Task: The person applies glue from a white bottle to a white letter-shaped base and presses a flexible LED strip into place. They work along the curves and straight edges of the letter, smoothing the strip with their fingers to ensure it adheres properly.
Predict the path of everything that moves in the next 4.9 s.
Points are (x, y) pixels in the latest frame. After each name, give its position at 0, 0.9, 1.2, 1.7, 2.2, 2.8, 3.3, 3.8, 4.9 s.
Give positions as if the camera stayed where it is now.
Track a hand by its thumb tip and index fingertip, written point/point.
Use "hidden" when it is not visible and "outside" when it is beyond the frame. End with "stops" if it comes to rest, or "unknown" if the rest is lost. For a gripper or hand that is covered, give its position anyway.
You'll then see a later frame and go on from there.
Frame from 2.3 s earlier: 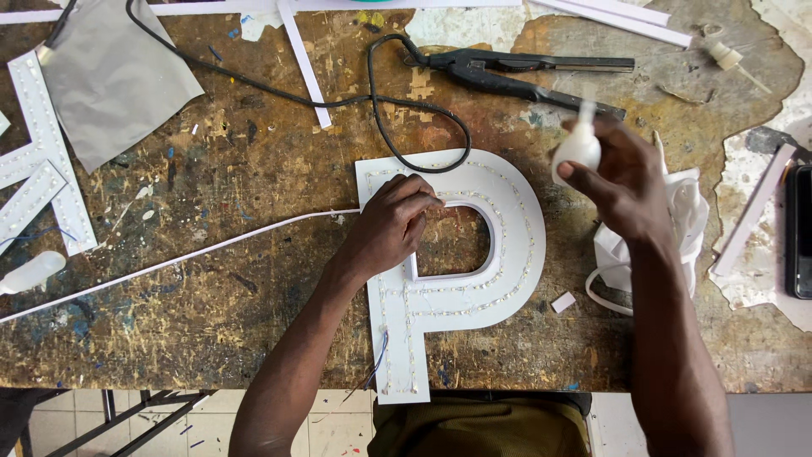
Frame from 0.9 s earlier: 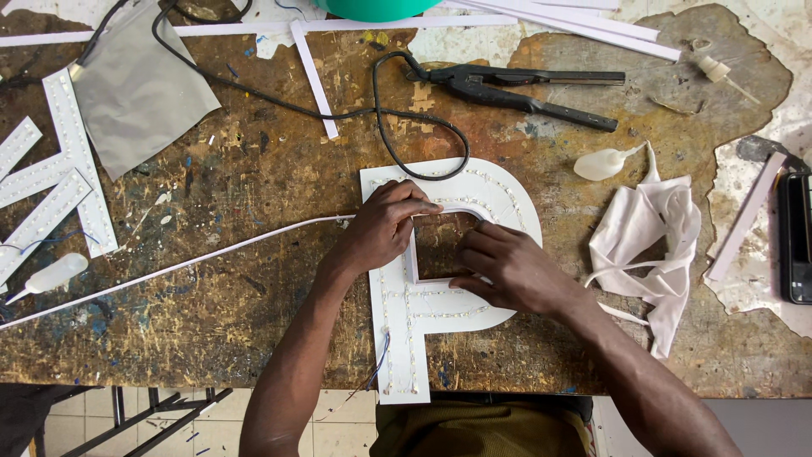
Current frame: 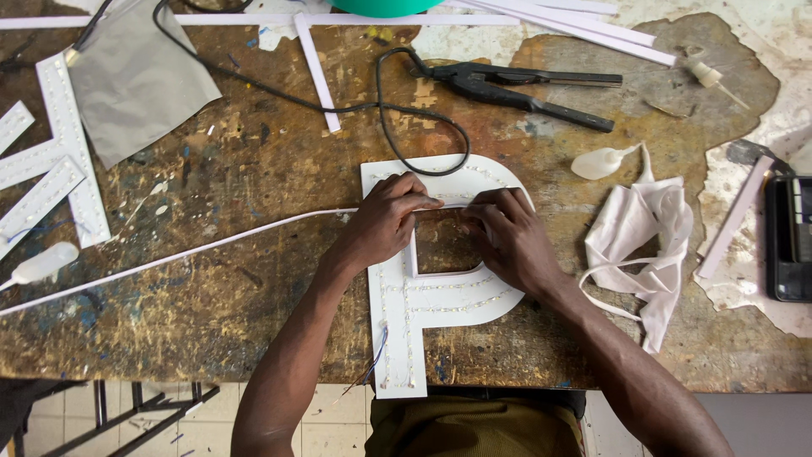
white letter P base: (438, 300) (467, 294) stops
long flexible white strip: (216, 242) (235, 263) (225, 266) (232, 259) (237, 257) (226, 261) (232, 260) (222, 204) (427, 206)
left hand: (408, 210)/(437, 210) (430, 216)/(460, 202) (435, 213)/(458, 206) (432, 211)/(457, 206) (417, 216)/(435, 204) (423, 214)/(430, 186) (415, 209)/(433, 192) (414, 206)/(425, 204) (417, 213)/(429, 190)
right hand: (470, 226)/(467, 217) (496, 204)/(486, 195) (488, 193)/(480, 193) (476, 195)/(471, 194) (481, 196)/(473, 198) (445, 210)/(438, 204) stops

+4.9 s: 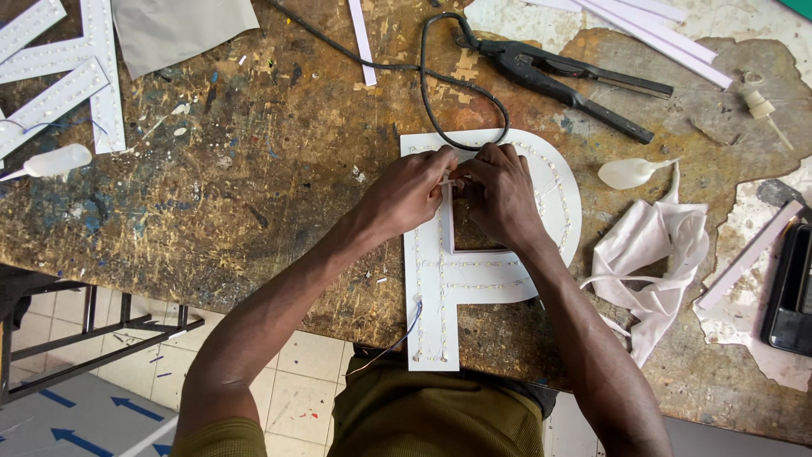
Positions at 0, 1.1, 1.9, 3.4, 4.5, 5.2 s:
white letter P base: (468, 277) (469, 276) (470, 277) (468, 274) (468, 273) (470, 231)
white glue bottle: (628, 173) (628, 173) (628, 173) (628, 173) (589, 160) (539, 154)
long flexible white strip: (447, 182) (379, 343) (216, 108) (390, 83) stops
left hand: (435, 187)/(453, 166) (437, 219)/(438, 210) (451, 102)/(480, 104) (451, 182)/(459, 171) (453, 182)/(461, 170) (451, 180)/(454, 168)
right hand: (462, 184)/(457, 184) (456, 180)/(455, 182) (464, 187)/(454, 182) (655, 179)/(657, 184) (567, 158)/(594, 155) (524, 150)/(533, 148)

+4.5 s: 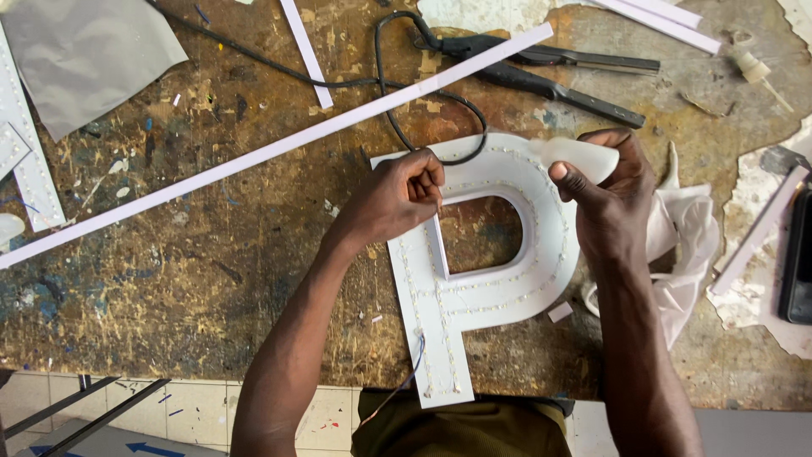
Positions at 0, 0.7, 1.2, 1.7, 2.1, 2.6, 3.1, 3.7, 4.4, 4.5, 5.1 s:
white letter P base: (467, 301) (462, 262) (460, 240) (456, 221) (454, 224) (455, 234) (453, 219) (455, 234) (462, 280) (461, 282) (461, 290)
white glue bottle: (580, 159) (523, 156) (520, 155) (531, 155) (535, 153) (522, 155) (505, 169) (513, 156) (500, 162) (503, 161) (529, 140)
left hand: (434, 202)/(441, 189) (432, 201)/(433, 189) (430, 191)/(427, 185) (432, 177)/(427, 183) (425, 189)/(422, 185) (422, 209)/(426, 186) (435, 197)/(437, 160) (418, 193)/(421, 171) (416, 195)/(426, 173) (415, 196)/(426, 175) (417, 193)/(428, 180)
right hand: (555, 162)/(584, 153) (506, 157)/(516, 149) (510, 151)/(512, 153) (516, 148)/(522, 152) (518, 146)/(527, 148) (503, 147)/(515, 152) (487, 167)/(499, 163) (504, 148)/(507, 153) (493, 165)/(496, 155) (494, 164)/(497, 155) (532, 142)/(518, 142)

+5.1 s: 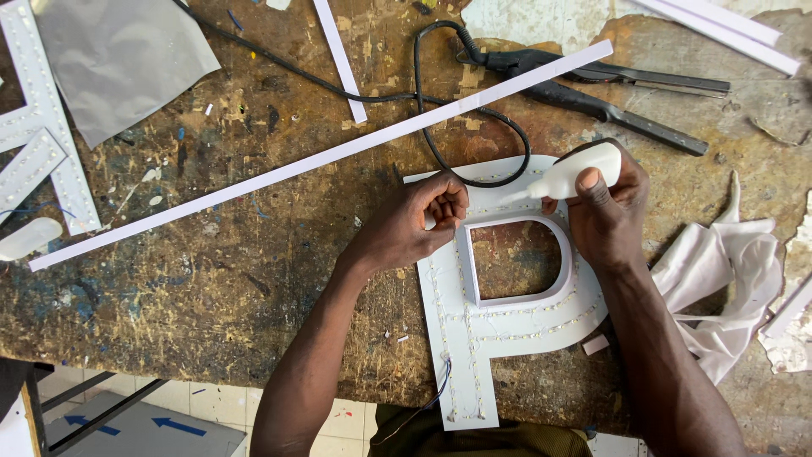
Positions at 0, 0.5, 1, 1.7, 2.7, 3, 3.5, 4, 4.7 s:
white letter P base: (496, 328) (496, 321) (494, 318) (496, 320) (495, 318) (502, 315) (545, 307) (552, 311) (559, 327)
white glue bottle: (580, 171) (611, 175) (696, 192) (690, 194) (668, 200) (661, 187) (717, 178) (728, 191) (728, 191)
white cloth face mask: (719, 282) (719, 282) (719, 282) (719, 282) (719, 282) (719, 282) (719, 282) (719, 282) (778, 284)
left hand: (453, 220)/(466, 209) (459, 234)/(466, 219) (477, 314)/(480, 221) (494, 329)/(456, 219) (489, 325)/(470, 242) (496, 319)/(471, 247) (540, 319)/(494, 255) (552, 323)/(493, 245) (515, 322)/(465, 245)
right hand: (585, 177)/(567, 173) (580, 192)/(618, 159) (666, 202)/(699, 182) (660, 202)/(706, 174) (642, 209)/(673, 180) (638, 199)/(669, 168) (693, 191)/(729, 162) (721, 280)/outside outside

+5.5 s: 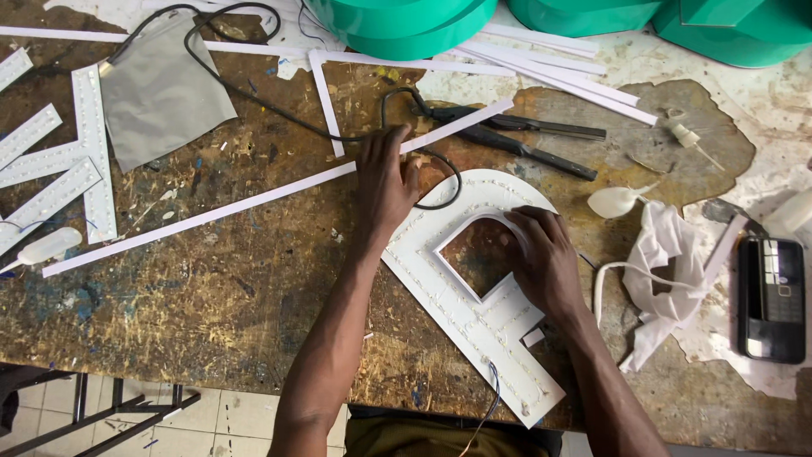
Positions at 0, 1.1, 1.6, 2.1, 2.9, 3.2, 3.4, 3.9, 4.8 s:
white letter P base: (497, 312) (499, 295) (497, 299) (497, 299) (497, 299) (497, 299) (497, 299) (497, 299) (493, 293)
long flexible white strip: (285, 190) (285, 220) (296, 223) (293, 222) (287, 217) (289, 218) (305, 219) (295, 269) (233, 298)
left hand: (418, 157)/(410, 123) (440, 217)/(436, 215) (436, 215)/(428, 210) (445, 220)/(435, 214) (430, 210)/(421, 199) (415, 204)/(419, 208) (430, 212)/(432, 206) (465, 245)/(474, 242) (401, 211)/(413, 198)
right hand: (504, 237)/(506, 214) (487, 221)/(487, 191) (510, 235)/(505, 212) (496, 238)/(492, 218) (530, 209)/(528, 205) (521, 218)/(516, 207) (523, 215)/(524, 204) (509, 251)/(508, 239) (464, 281)/(461, 267)

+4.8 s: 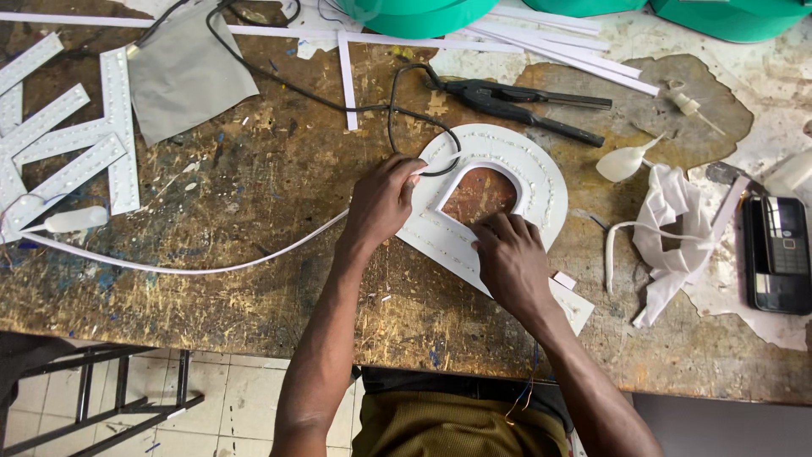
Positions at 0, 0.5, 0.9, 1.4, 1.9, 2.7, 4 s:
white letter P base: (505, 258) (458, 204) (460, 203) (464, 188) (461, 132) (502, 188) (502, 188)
long flexible white strip: (254, 261) (244, 255) (255, 233) (268, 239) (267, 253) (315, 267) (352, 256)
left hand: (416, 177)/(427, 166) (422, 191)/(442, 180) (438, 207)/(456, 206) (440, 212)/(462, 205) (433, 238)/(458, 231) (493, 258)/(504, 253) (495, 251)/(505, 253)
right hand: (477, 246)/(474, 232) (471, 238)/(464, 241) (487, 239)/(464, 225) (466, 242)/(451, 212) (490, 179)/(482, 156) (569, 190)/(544, 195) (557, 209)/(552, 206)

